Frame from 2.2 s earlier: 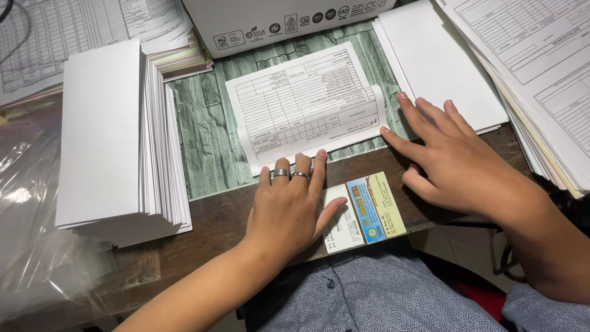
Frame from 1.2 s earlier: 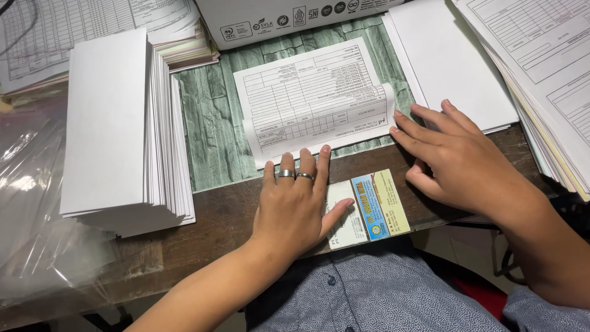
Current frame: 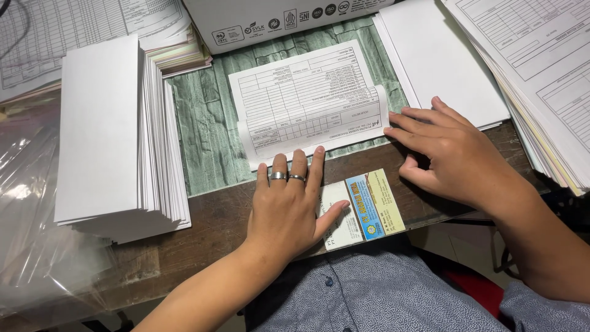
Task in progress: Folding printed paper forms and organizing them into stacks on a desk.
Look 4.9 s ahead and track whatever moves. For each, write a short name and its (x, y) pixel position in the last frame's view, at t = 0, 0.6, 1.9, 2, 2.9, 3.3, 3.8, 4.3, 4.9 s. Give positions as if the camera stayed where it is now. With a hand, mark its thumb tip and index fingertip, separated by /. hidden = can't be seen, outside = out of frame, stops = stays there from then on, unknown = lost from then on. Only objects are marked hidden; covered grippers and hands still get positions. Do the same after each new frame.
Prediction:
folded printed paper form: (308, 105) (308, 106) (304, 104) (304, 105) (299, 104) (301, 107) (306, 119) (312, 198) (296, 122)
left hand: (347, 204)/(318, 148) (347, 204)/(318, 148) (336, 173)/(323, 147) (349, 161)/(339, 137) (291, 146)/(261, 107) (292, 148)/(262, 106) (293, 167)/(266, 120) (284, 269)/(276, 211) (326, 186)/(347, 131)
right hand: (406, 157)/(385, 129) (407, 155)/(386, 129) (345, 149)/(340, 94) (346, 147)/(340, 95) (335, 146)/(350, 88) (310, 171)/(308, 111) (351, 173)/(355, 107) (383, 244)/(369, 212) (359, 74)/(354, 76)

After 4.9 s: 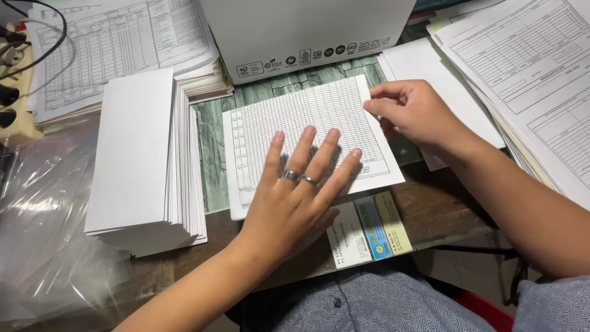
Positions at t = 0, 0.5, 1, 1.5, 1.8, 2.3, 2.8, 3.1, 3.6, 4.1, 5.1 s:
folded printed paper form: (309, 146) (296, 149) (296, 173) (316, 211) (323, 214) (332, 222) (329, 223) (329, 224) (365, 159) (369, 156) (369, 164)
left hand: (335, 204)/(357, 155) (329, 176)/(334, 170) (315, 165)/(302, 152) (329, 168)/(329, 157) (332, 170)/(337, 163) (336, 176)/(343, 158) (334, 175)/(341, 162) (335, 173)/(341, 164) (328, 177)/(332, 175) (327, 191)/(334, 184) (327, 215)/(331, 218)
right hand: (366, 106)/(361, 107) (359, 125)/(349, 115) (349, 127)/(329, 133) (338, 136)/(335, 143) (337, 138)/(335, 140) (336, 137)/(333, 146) (336, 136)/(333, 147) (335, 139)/(333, 152) (386, 79)/(388, 89) (391, 75)/(390, 84) (379, 86)/(381, 96)

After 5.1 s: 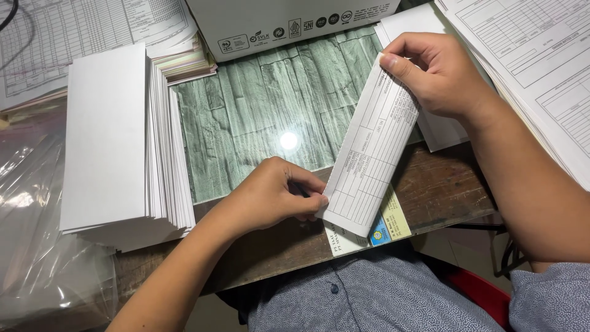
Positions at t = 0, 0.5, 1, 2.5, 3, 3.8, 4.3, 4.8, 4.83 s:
folded printed paper form: (372, 148) (374, 148) (373, 153) (340, 187) (361, 186) (363, 228) stops
left hand: (327, 204)/(331, 206) (329, 206)/(330, 208) (324, 211)/(326, 215) (311, 136)/(310, 134) (319, 147)/(315, 151) (326, 138)/(327, 133) stops
right hand: (382, 59)/(384, 71) (386, 59)/(387, 70) (390, 64)/(387, 71) (344, 100)/(347, 109) (343, 93)/(343, 107) (329, 155)/(334, 168) (326, 154)/(329, 164) stops

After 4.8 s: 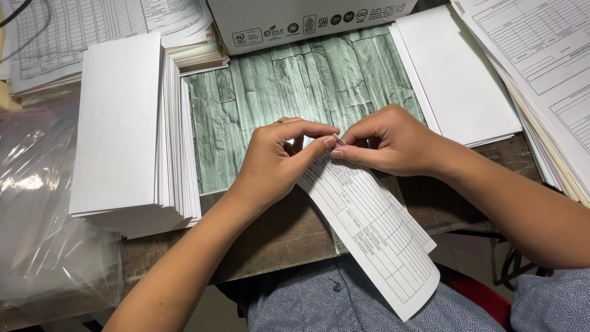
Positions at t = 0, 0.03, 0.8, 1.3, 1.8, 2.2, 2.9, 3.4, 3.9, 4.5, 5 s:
folded printed paper form: (370, 223) (370, 223) (370, 225) (370, 224) (348, 152) (338, 127) (342, 129) (330, 158) (328, 161) (324, 169) (323, 171)
left hand: (333, 137)/(336, 128) (333, 137)/(337, 128) (334, 143)/(334, 134) (336, 141)/(335, 133) (291, 98)/(287, 93) (263, 86)/(258, 81) (304, 118)/(293, 87) (324, 137)/(323, 137) (321, 135)/(324, 132) (324, 139)/(325, 139) (322, 142)/(325, 142)
right hand: (334, 151)/(336, 161) (334, 152)/(335, 161) (335, 155)/(342, 165) (334, 153)/(341, 164) (349, 124)/(345, 132) (366, 113)/(363, 109) (377, 95)/(377, 88) (359, 110)/(352, 111) (359, 109)/(350, 110) (350, 119)/(348, 115) (347, 125)/(345, 121)

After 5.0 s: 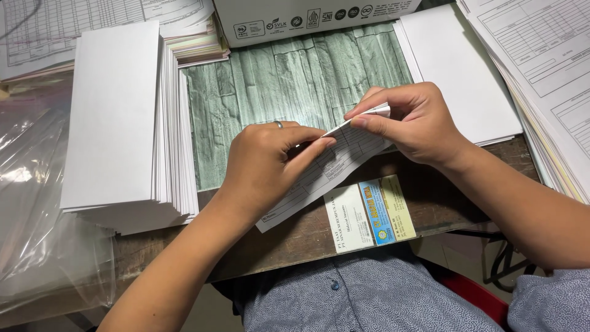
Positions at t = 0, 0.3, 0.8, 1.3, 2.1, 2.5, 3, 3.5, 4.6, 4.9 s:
folded printed paper form: (324, 168) (324, 168) (321, 170) (320, 171) (322, 176) (321, 176) (334, 162) (333, 160) (344, 172) (347, 163)
left hand: (325, 139)/(328, 138) (323, 139)/(326, 136) (325, 136)/(331, 131) (324, 137)/(330, 130) (327, 139)/(333, 127) (327, 140)/(333, 128) (323, 142)/(323, 132) (327, 146)/(321, 142) (336, 158)/(332, 151) (334, 160)/(326, 161)
right hand: (350, 122)/(348, 117) (349, 124)/(347, 118) (353, 120)/(345, 120) (353, 116)/(342, 118) (358, 116)/(352, 109) (358, 115)/(350, 108) (372, 94)/(368, 91) (374, 86)/(373, 89) (381, 87)/(379, 88) (393, 77)/(391, 80)

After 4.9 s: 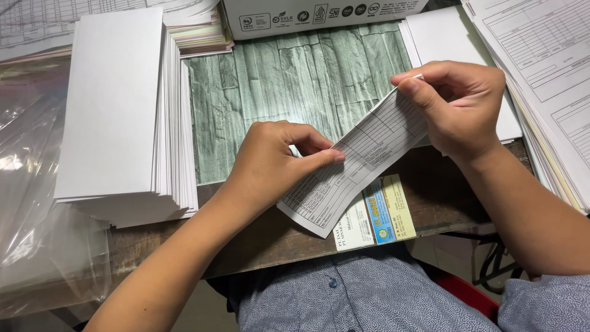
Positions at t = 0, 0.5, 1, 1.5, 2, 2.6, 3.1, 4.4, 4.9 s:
folded printed paper form: (355, 161) (358, 157) (381, 121) (391, 113) (406, 105) (359, 164) (342, 195) (335, 196) (337, 198)
left hand: (342, 158)/(334, 158) (341, 155)/(331, 154) (330, 140)/(330, 129) (331, 138)/(329, 123) (321, 128)/(330, 110) (339, 135)/(336, 91) (348, 137)/(350, 128) (343, 145)/(346, 140) (345, 146)/(347, 137)
right hand: (404, 77)/(402, 80) (419, 72)/(417, 74) (454, 36)/(448, 38) (483, 25)/(474, 27) (531, 8)/(513, 12) (414, 70)/(412, 69) (362, 111)/(364, 107) (362, 122)/(359, 123) (362, 126)/(363, 122)

